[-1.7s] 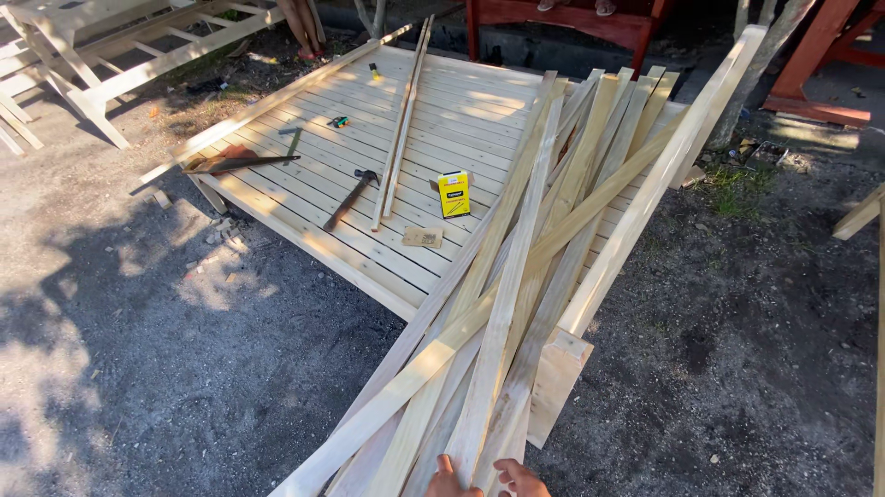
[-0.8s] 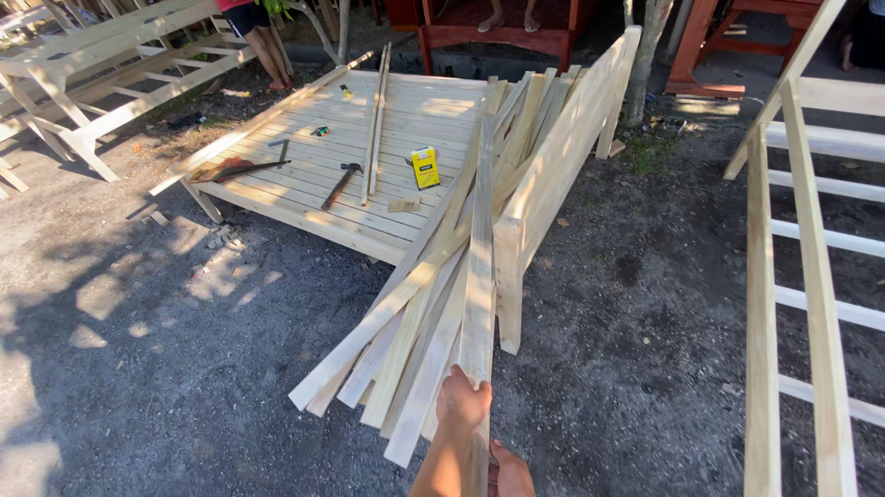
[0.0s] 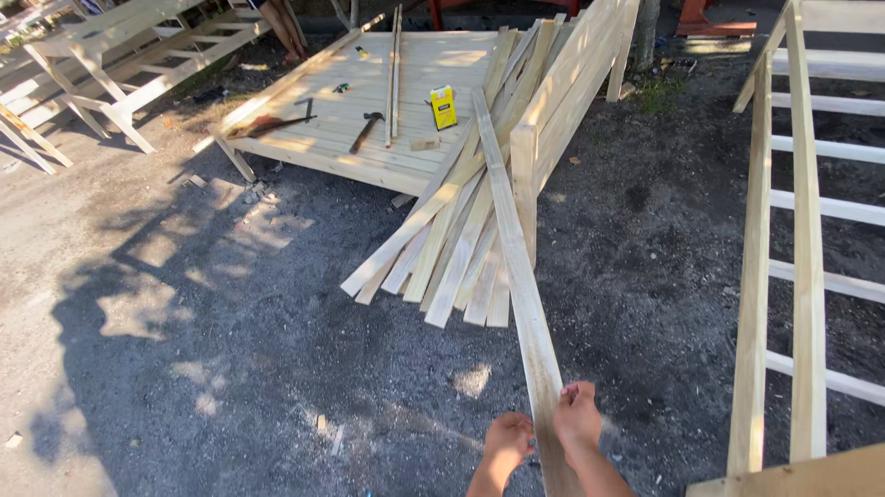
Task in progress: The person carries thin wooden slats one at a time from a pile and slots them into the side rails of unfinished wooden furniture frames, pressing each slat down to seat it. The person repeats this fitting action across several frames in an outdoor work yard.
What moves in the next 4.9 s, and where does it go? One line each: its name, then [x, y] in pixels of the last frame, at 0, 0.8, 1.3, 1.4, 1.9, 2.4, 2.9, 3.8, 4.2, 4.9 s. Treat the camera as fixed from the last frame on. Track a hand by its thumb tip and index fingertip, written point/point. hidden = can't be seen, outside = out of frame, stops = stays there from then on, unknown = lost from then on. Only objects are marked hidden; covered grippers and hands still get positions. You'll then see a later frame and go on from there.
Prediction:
pale greyish wooden slat: [532, 331] [642, 480] outside outside outside outside outside outside outside outside
left hand: [527, 426]/[533, 423] outside outside outside outside outside outside outside unknown
right hand: [567, 392]/[572, 392] outside outside outside outside outside outside unknown

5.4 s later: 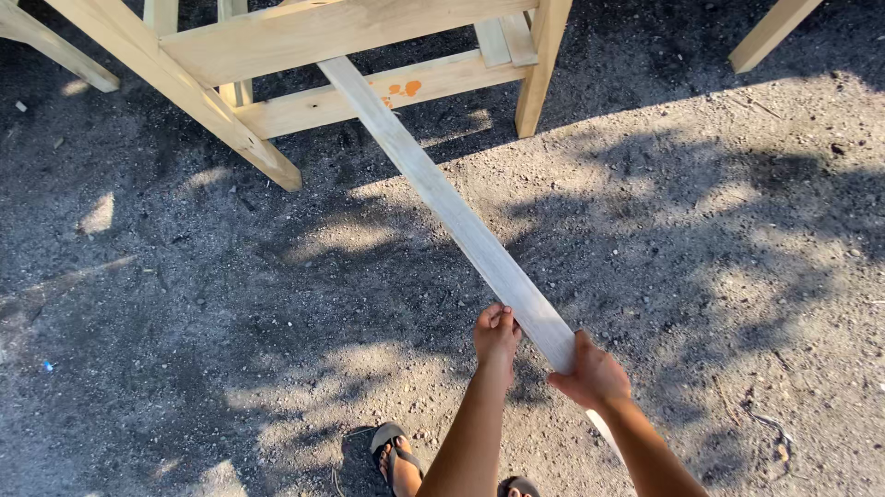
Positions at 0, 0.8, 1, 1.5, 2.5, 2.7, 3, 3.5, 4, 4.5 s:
pale greyish wooden slat: [539, 320] [438, 280] [438, 277] [445, 259] [414, 147] [401, 132] [400, 112] [407, 91] [399, 62] [405, 63]
left hand: [509, 299]/[508, 297] [449, 310]/[435, 306] [425, 306]/[413, 300] [435, 273]/[431, 271] [430, 219]/[423, 217] [409, 186]/[401, 182] [407, 174]/[403, 172] [425, 202]/[420, 201] [409, 171]/[407, 171] [421, 179]/[426, 191]
right hand: [551, 379]/[578, 350] [430, 232]/[428, 206] [435, 264]/[437, 235] [454, 270]/[466, 271] [421, 161]/[422, 155] [416, 188]/[418, 178] [425, 219]/[427, 204] [429, 170]/[430, 154] [430, 214]/[431, 200] [432, 163]/[436, 153]

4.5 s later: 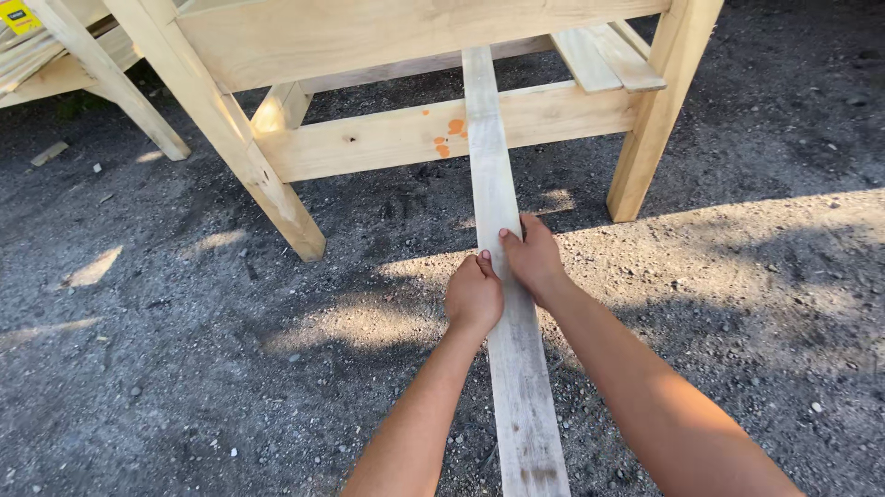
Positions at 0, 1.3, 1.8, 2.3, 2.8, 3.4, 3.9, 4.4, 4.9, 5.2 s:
pale greyish wooden slat: [481, 97] [489, 60] [492, 57] [489, 17] [496, 1] outside outside outside outside outside
left hand: [483, 253]/[488, 275] [498, 238]/[490, 248] [489, 256]/[480, 264] [507, 228]/[509, 247] [495, 187]/[496, 208] [503, 213]/[497, 233] [500, 169]/[495, 196] [510, 157]/[505, 183] [533, 173]/[530, 195] [536, 174]/[533, 196]
right hand: [502, 231]/[508, 222] [532, 331]/[537, 328] [513, 289]/[518, 306] [534, 249]/[536, 265] [525, 264]/[533, 283] [521, 225]/[528, 247] [522, 213]/[519, 214] [506, 225]/[536, 191] [518, 258]/[556, 189] [517, 252]/[556, 182]

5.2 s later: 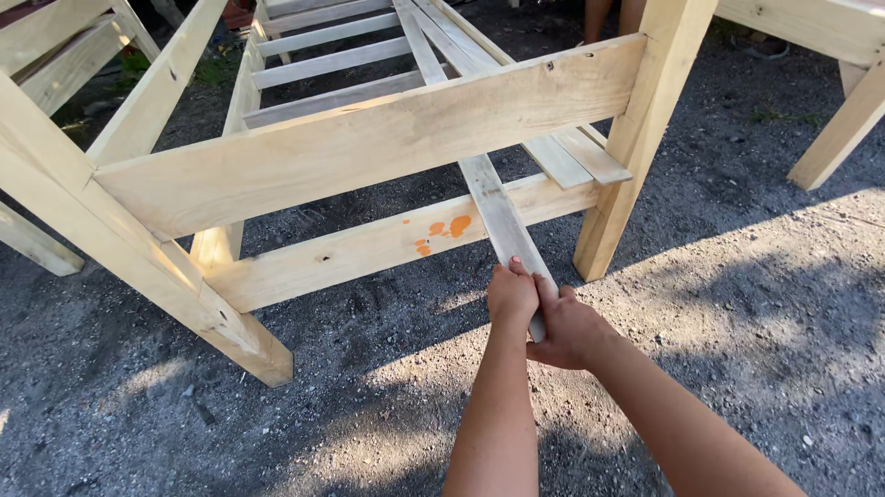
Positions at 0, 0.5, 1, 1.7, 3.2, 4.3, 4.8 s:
pale greyish wooden slat: [434, 77] [434, 74] [427, 68] [428, 60] [423, 52] [402, 47] [402, 47]
left hand: [514, 257]/[510, 275] [480, 207]/[480, 223] [468, 196]/[470, 223] [472, 186]/[468, 187] [487, 182]/[472, 173] [452, 215]/[440, 182] [237, 320]/[207, 277]
right hand: [520, 350]/[540, 270] [488, 279]/[508, 221] [484, 245]/[491, 194] [504, 254]/[501, 202] [513, 232]/[508, 200] [461, 192]/[463, 186] [272, 278]/[225, 245]

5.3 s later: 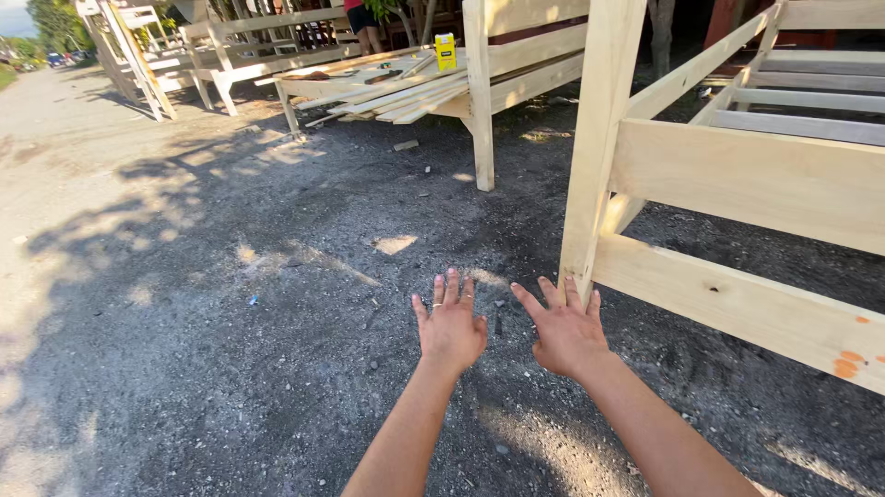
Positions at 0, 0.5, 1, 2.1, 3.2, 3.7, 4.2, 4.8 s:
pale yellowish wooden slat: [415, 87] [415, 87] [415, 87] [415, 87] [415, 87] [415, 87] [415, 87] [473, 96]
left hand: [477, 320]/[464, 278] [503, 316]/[492, 274] [482, 310]/[478, 263] outside outside [356, 6]/[388, 35] [382, 119]/[386, 122] [374, 170]/[376, 172]
right hand: [545, 348]/[518, 285] [533, 324]/[503, 267] [518, 323]/[491, 261] outside outside/[321, 0] outside/[364, 11] [409, 84]/[431, 89] [408, 134]/[431, 129]

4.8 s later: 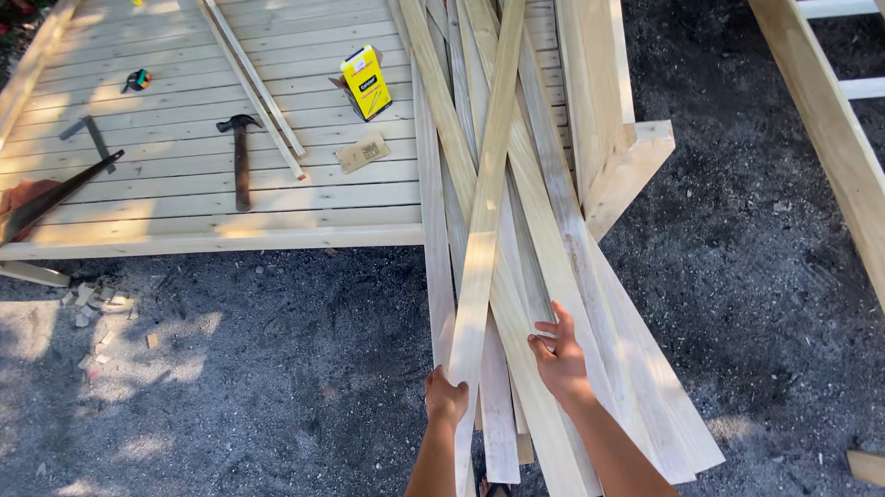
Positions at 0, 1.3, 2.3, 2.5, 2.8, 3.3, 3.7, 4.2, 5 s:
pale yellowish wooden slat: [492, 159] [600, 255] [610, 295] [606, 301] [611, 312] [691, 414] outside outside outside
left hand: [465, 381]/[444, 365] [602, 313]/[602, 309] [559, 329]/[564, 324] [591, 306]/[596, 315] [604, 322]/[604, 327] [637, 332]/[643, 338] [724, 423]/[722, 417] outside outside
right hand: [534, 342]/[553, 306] [606, 474]/[661, 425] [587, 399]/[615, 406] [596, 418]/[622, 421] [631, 465]/[665, 444] outside/[776, 466] outside outside outside

